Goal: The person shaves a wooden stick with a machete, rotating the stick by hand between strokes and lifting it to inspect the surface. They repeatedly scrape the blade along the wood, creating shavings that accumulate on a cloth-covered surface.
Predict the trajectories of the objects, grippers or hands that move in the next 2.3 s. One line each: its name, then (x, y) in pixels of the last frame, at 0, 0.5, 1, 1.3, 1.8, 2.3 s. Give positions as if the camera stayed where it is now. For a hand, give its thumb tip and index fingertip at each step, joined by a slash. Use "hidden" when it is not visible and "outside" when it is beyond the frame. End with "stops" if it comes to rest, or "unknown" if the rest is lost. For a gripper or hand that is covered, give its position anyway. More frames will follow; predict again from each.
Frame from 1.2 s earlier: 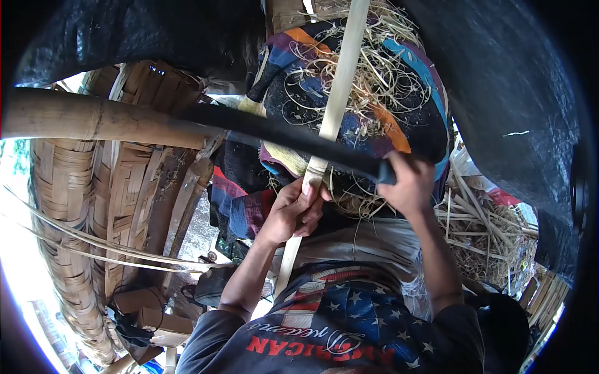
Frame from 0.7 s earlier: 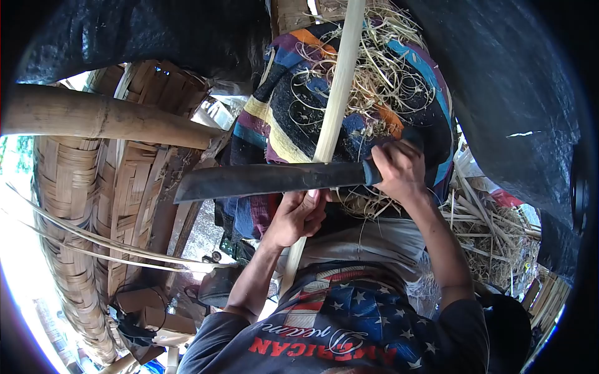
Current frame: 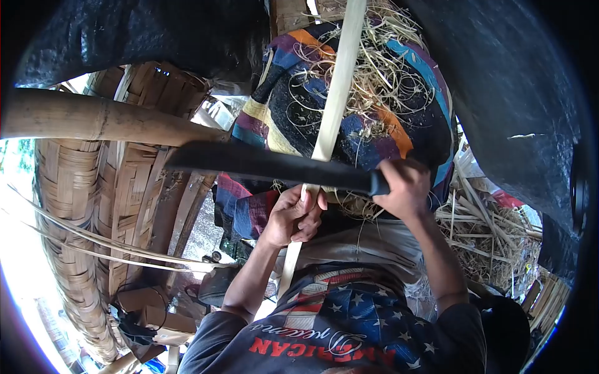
machete with blue handle: (285, 168) (317, 106) (427, 56) (325, 116) (292, 165) (416, 42)
pale wooden stick: (327, 138) (320, 139) (332, 128) (341, 132) (335, 129) (326, 130)
left hand: (303, 191)/(322, 205) (302, 199)/(316, 212) (305, 191)/(322, 172) (319, 172)/(341, 176) (319, 169)/(338, 182) (309, 173)/(330, 187)
right hand: (380, 181)/(384, 166) (404, 134)/(413, 126) (446, 124)/(455, 127) (414, 166)/(422, 157) (378, 160)/(388, 151) (436, 106)/(445, 104)

